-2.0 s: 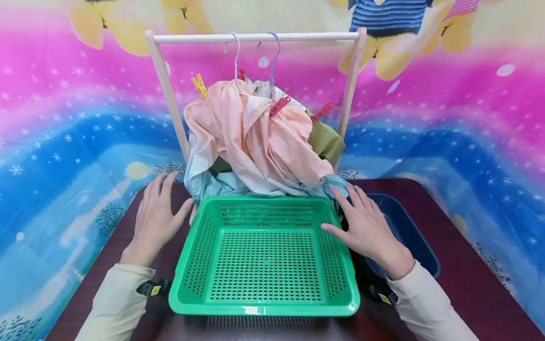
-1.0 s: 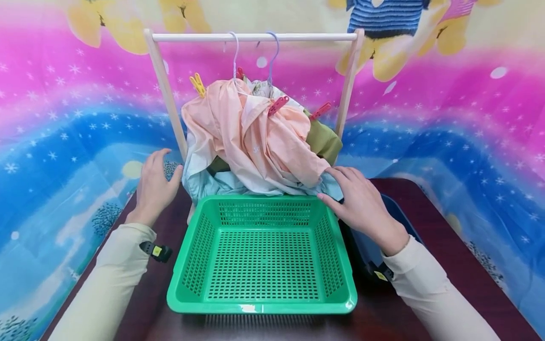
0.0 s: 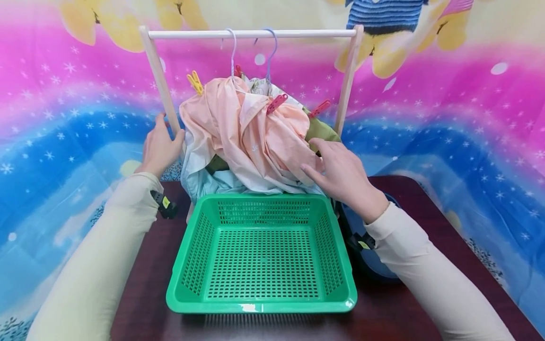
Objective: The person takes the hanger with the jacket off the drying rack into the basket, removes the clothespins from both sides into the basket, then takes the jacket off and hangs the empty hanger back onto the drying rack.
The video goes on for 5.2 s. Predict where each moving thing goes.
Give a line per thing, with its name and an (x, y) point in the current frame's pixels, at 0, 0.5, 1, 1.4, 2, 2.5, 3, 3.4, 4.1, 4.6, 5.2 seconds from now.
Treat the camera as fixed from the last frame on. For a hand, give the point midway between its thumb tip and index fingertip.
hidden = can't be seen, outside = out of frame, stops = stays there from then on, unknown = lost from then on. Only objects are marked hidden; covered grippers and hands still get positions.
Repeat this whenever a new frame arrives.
pale lavender hanger: (233, 74) (233, 74) (233, 74) (233, 74) (233, 74) (232, 74) (236, 68) (239, 62) (242, 58) (257, 59) (275, 69)
red clothespin: (276, 103) (276, 103) (276, 103) (276, 103) (276, 103) (276, 103) (281, 98) (284, 93) (291, 94) (307, 102) (329, 111)
yellow clothespin: (195, 82) (195, 82) (195, 82) (195, 82) (195, 82) (193, 82) (194, 74) (196, 67) (194, 60) (201, 57) (212, 62)
right hand: (307, 155) (295, 152) (283, 142) (276, 133) (280, 139) (279, 142) (280, 137) (279, 121) (283, 130) (301, 141) (318, 151)

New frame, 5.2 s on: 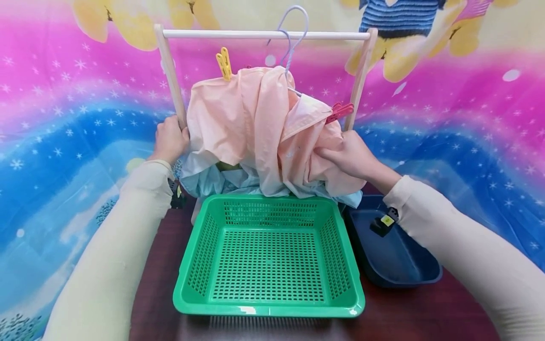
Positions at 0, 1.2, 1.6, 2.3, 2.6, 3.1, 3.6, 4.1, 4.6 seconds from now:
pink and light blue jacket: (268, 134) (270, 160) (270, 170) (268, 191) (268, 196) stops
pale lavender hanger: (286, 71) (310, 110) (309, 131) (302, 182) (299, 195) (291, 216) (289, 221) (287, 218) (290, 199)
red clothespin: (340, 114) (366, 150) (366, 161) (360, 191) (357, 199) (347, 214) (345, 217) (345, 217) (349, 208)
yellow clothespin: (224, 63) (234, 110) (234, 129) (227, 191) (226, 208) (222, 231) (220, 234) (222, 232) (222, 213)
left hand: (186, 125) (188, 125) (188, 125) (188, 125) (189, 124) (189, 124) (189, 124) (187, 131) (199, 169)
right hand: (328, 153) (343, 184) (342, 189) (340, 205) (338, 208) (330, 209) (335, 229) (338, 230) (333, 223)

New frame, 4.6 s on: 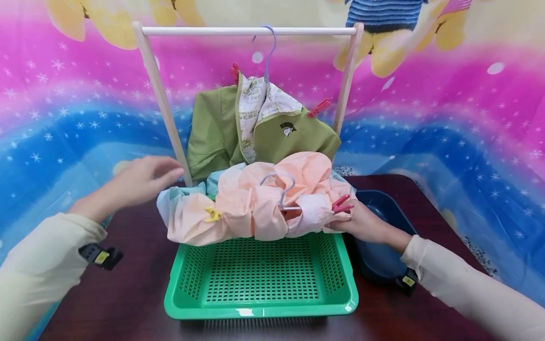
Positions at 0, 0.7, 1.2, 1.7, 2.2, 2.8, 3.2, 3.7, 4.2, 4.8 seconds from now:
pale lavender hanger: (282, 199) (270, 183) (266, 193) (265, 186) (264, 184) stops
red clothespin: (341, 205) (326, 195) (324, 201) (322, 197) stops
yellow clothespin: (212, 216) (204, 200) (203, 212) (204, 203) stops
left hand: (186, 171) (199, 227) (203, 227) (201, 216) (198, 215) stops
right hand: (326, 221) (334, 220) (340, 218) (339, 218) (341, 216) (336, 201) (331, 195) (324, 194) stops

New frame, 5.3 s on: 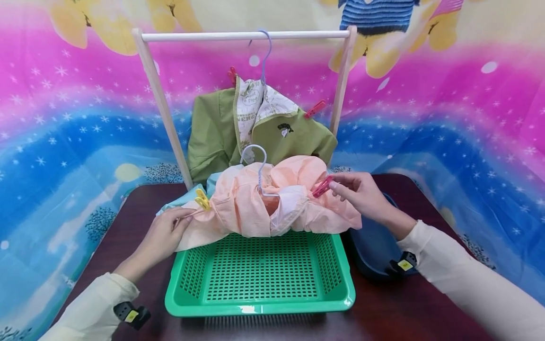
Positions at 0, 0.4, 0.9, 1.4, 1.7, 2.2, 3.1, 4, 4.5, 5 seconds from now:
red clothespin: (323, 187) (335, 182) (357, 177) (367, 180) (366, 185) (362, 195) (362, 205) (364, 215) (367, 218) (370, 219)
right hand: (331, 183) (344, 176) (366, 171) (380, 173) (379, 179) (373, 191) (371, 199) (371, 209) (380, 211) (381, 207)

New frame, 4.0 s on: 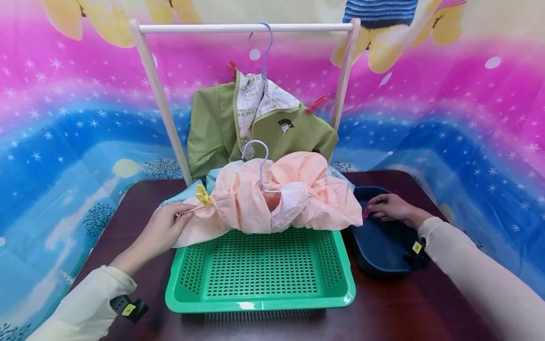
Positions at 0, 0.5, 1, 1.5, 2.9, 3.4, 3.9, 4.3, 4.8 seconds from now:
right hand: (372, 206) (381, 208) (382, 204) (382, 193) (343, 193) (324, 198) (300, 204) (275, 205) (238, 201)

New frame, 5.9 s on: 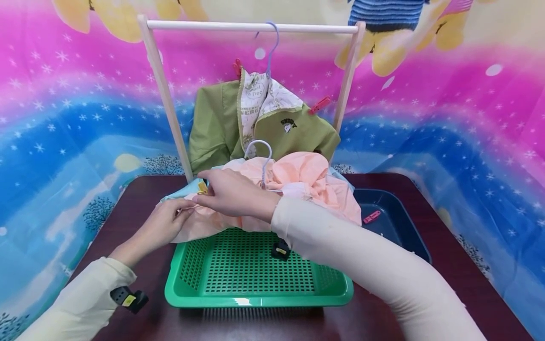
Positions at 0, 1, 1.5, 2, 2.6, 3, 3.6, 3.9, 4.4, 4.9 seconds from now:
yellow clothespin: (203, 189) (206, 183) (205, 182) (211, 194) (228, 204) (243, 211) (266, 214) (274, 215) (287, 216) (302, 216)
right hand: (197, 187) (206, 185) (205, 181) (216, 195) (235, 205) (248, 211) (269, 214) (279, 215) (293, 213) (310, 208)

